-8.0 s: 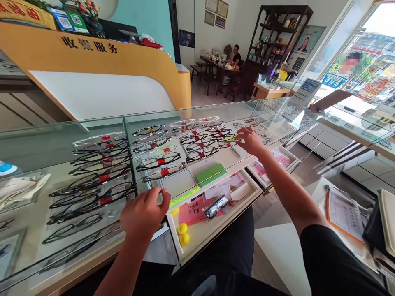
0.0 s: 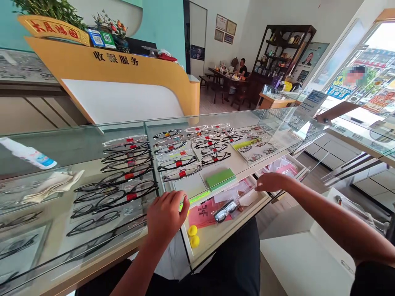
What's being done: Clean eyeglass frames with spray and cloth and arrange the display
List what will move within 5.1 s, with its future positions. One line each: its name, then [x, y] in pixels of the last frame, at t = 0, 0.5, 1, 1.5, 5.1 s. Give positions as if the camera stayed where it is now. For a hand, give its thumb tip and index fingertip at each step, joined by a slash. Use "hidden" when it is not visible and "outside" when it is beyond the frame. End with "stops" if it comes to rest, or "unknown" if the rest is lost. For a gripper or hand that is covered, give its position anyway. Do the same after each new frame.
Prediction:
dark-rimmed eyeglasses: [233, 139] [233, 139] [232, 141] [252, 167] [242, 147]
left hand: [184, 196]/[184, 198] [150, 214]/[150, 209] [157, 212]/[153, 205] [161, 213]/[158, 210] unknown
right hand: [253, 186]/[259, 188] [239, 143]/[235, 143] [237, 144]/[233, 142] [258, 168]/[254, 170] [244, 145]/[242, 147]

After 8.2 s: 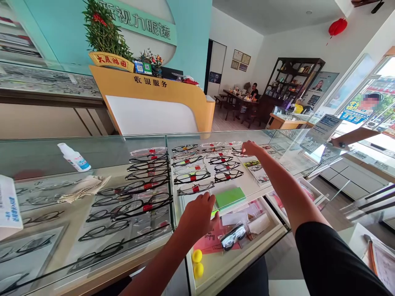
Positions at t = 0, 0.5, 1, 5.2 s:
bunch of two dark eyeglasses: [241, 152] [257, 156] [268, 187] hidden
right hand: [241, 154]/[241, 150] [256, 161]/[258, 157] [270, 190]/[268, 189] unknown

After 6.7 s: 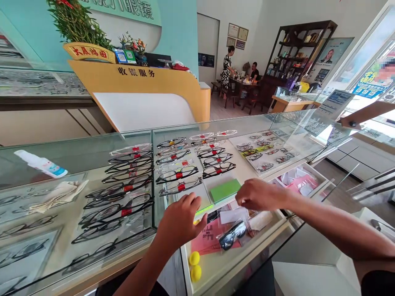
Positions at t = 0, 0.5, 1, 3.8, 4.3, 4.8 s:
clear eyeglasses with red tag: [226, 133] [226, 133] [230, 135] [241, 139] [236, 139] [242, 140]
right hand: [243, 199]/[243, 206] [232, 135]/[227, 135] [232, 140]/[231, 139] [239, 141]/[239, 144] [231, 145]/[230, 144] [226, 188]/[225, 182]

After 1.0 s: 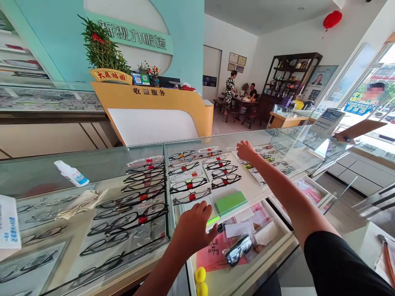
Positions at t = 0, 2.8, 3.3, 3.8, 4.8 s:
clear eyeglasses with red tag: [235, 149] [244, 153] [240, 153] [246, 153] hidden
right hand: [237, 153]/[236, 153] [242, 155]/[242, 157] [235, 158]/[234, 158] [231, 201]/[230, 195] [228, 177]/[226, 179]

